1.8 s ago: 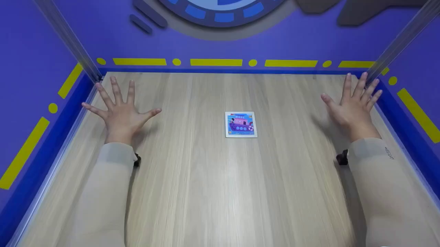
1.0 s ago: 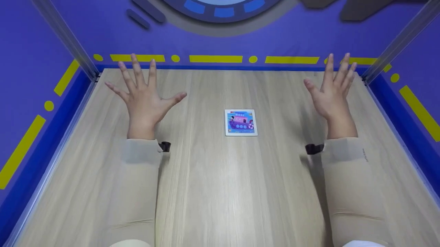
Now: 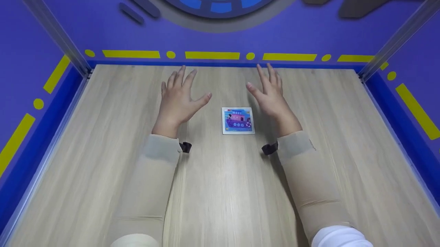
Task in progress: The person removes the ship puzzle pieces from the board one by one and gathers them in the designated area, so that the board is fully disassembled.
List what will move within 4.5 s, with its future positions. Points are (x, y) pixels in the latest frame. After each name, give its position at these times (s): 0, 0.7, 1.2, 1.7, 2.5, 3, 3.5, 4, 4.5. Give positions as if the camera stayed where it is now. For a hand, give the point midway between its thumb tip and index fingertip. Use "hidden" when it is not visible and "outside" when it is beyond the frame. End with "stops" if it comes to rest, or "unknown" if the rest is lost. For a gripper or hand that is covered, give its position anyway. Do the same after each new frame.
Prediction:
left hand: (206, 84) (226, 110) (226, 118) (228, 123) stops
right hand: (255, 75) (242, 98) (234, 110) (235, 117) (232, 116) stops

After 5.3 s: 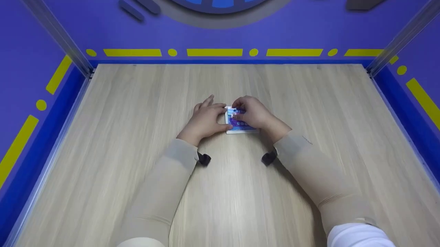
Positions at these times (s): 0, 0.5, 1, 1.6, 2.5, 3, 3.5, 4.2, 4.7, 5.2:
light blue puzzle piece with dark and white marks: (232, 112) (232, 112) (242, 99) (257, 89) (272, 91) (275, 95) (274, 96) hidden hidden (274, 96)
right hand: (236, 115) (236, 113) (247, 102) (261, 94) (277, 92) (280, 95) (280, 96) (270, 94) (246, 102) (239, 112)

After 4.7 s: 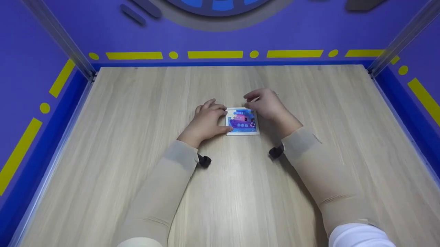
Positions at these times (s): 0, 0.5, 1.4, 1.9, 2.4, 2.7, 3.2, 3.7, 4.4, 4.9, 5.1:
right hand: (247, 104) (240, 114) (240, 118) (239, 118) (239, 118) (240, 117) (241, 115) (243, 114) (246, 113) stops

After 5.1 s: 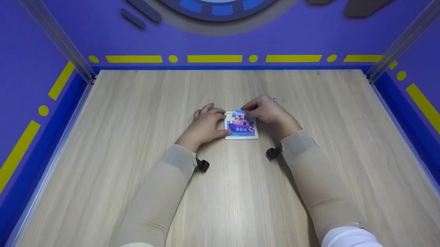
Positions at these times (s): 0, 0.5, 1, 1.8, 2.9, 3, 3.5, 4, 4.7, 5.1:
blue and pink puzzle piece with cabin windows: (239, 114) (246, 104) (263, 98) (289, 94) (288, 101) stops
right hand: (245, 115) (252, 105) (269, 98) (296, 95) (295, 102) (295, 102) (295, 98) (286, 91) (260, 103) (250, 117)

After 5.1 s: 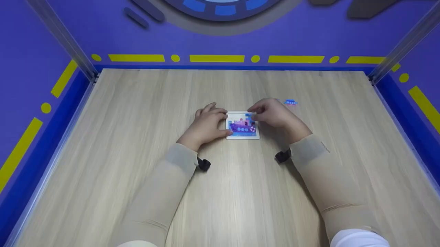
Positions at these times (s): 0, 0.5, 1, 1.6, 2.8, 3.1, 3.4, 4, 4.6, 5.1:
sky blue corner puzzle piece: (250, 117) (250, 118) (251, 118) (249, 116) (249, 116) (249, 116) (249, 116) (251, 114) (278, 95) (305, 90)
right hand: (252, 117) (250, 123) (249, 123) (250, 120) (252, 118) (252, 117) (254, 116) (256, 113) (283, 95) (308, 88)

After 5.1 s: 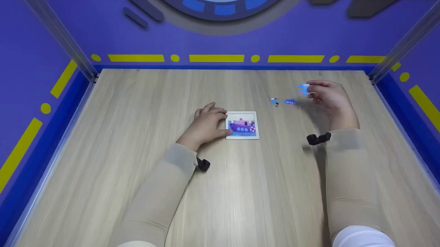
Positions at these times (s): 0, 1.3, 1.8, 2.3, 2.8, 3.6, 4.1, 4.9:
sky blue corner puzzle piece: (305, 89) (306, 102) stops
right hand: (308, 88) (310, 101) (311, 101) (313, 101) (305, 96) (271, 95) (252, 100) (238, 119)

